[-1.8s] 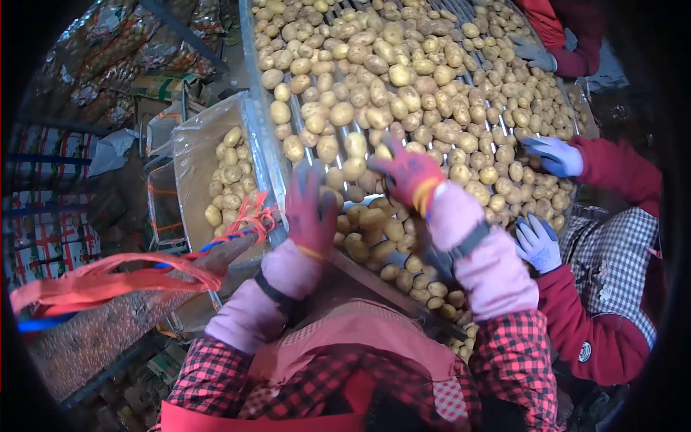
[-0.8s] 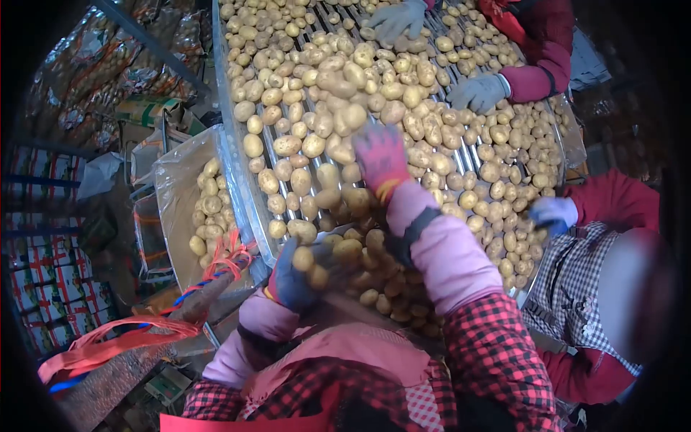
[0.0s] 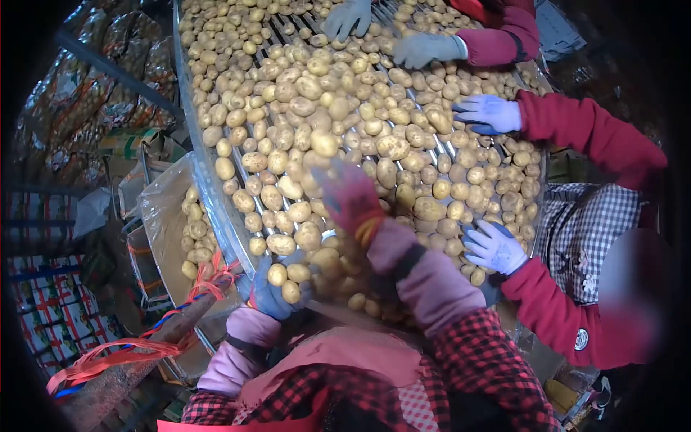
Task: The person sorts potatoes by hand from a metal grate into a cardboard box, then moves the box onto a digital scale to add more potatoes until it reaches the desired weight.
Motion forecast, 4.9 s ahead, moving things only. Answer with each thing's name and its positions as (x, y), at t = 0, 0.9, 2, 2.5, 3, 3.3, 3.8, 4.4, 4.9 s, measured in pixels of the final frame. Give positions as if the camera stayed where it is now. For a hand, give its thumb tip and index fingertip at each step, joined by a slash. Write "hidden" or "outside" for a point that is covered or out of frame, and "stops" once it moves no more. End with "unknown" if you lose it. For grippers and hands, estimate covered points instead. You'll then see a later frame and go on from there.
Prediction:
handful of potatoes: (288, 280) (294, 262) (464, 384) hidden hidden hidden hidden hidden hidden
small round potato: hidden hidden hidden hidden hidden hidden (432, 356) (408, 375) (396, 377)
oval yellow potato: hidden hidden hidden hidden hidden hidden hidden (440, 360) (394, 369)
left hand: (272, 256)/(300, 250) (274, 245)/(298, 229) (435, 398)/(472, 390) (362, 329)/(376, 309) (363, 360)/(374, 346) (361, 352)/(366, 337) (421, 358)/(417, 355) (418, 356)/(416, 373) (403, 358)/(403, 374)
right hand: (327, 201)/(317, 177) (374, 118)/(362, 105) (471, 393)/(476, 383) (451, 377)/(445, 364) (404, 391)/(399, 386) (446, 371)/(450, 368) (437, 358)/(442, 347) (442, 365)/(448, 353) (446, 348)/(449, 342)

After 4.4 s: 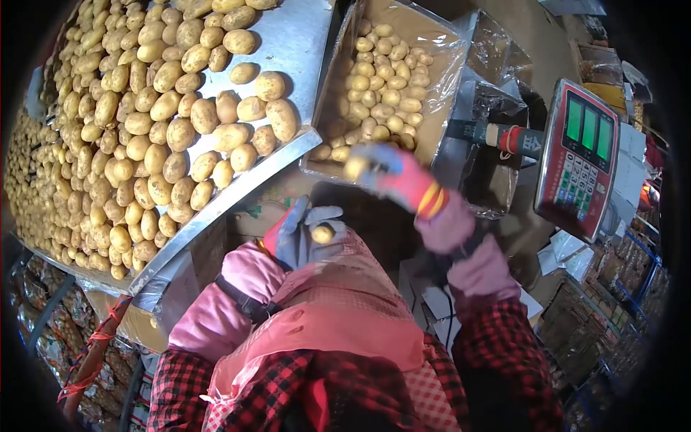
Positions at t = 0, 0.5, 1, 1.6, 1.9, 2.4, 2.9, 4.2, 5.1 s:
small round potato: (322, 233) (315, 249) (240, 252) (164, 374) (108, 357) hidden hidden hidden hidden
oval yellow potato: (356, 167) (297, 243) (214, 258) (166, 381) (110, 369) hidden hidden hidden hidden
left hand: (301, 200)/(338, 218) (297, 217)/(322, 236) (191, 231)/(237, 223) (150, 378)/(148, 366) (121, 355)/(116, 351) (141, 297)/(161, 282) (150, 238)/(176, 218) (253, 220)/(286, 228) (239, 251)/(266, 252)
right hand: (366, 171)/(358, 146) (374, 139)/(372, 127) (291, 120)/(277, 100) (178, 307)/(184, 289) (175, 305)/(177, 287) (340, 273)/(335, 255) (390, 249)/(382, 238) (397, 242)/(396, 236) (362, 138)/(364, 122)

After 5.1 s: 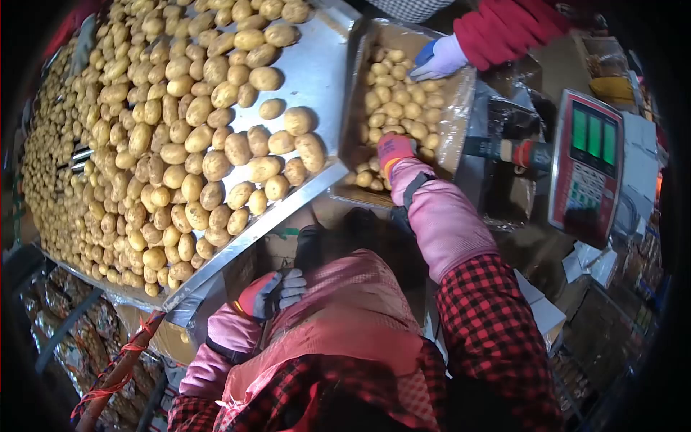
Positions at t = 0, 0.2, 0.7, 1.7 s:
oblong yellow potato: hidden (388, 150) (387, 224) (256, 267)
left hand: (274, 272)/(298, 272) (276, 273)/(299, 273) (283, 261)/(309, 265) (244, 248)/(279, 253)
right hand: (384, 162)/(385, 147) (387, 156)/(386, 140) (402, 232)/(395, 213) (370, 286)/(367, 273)

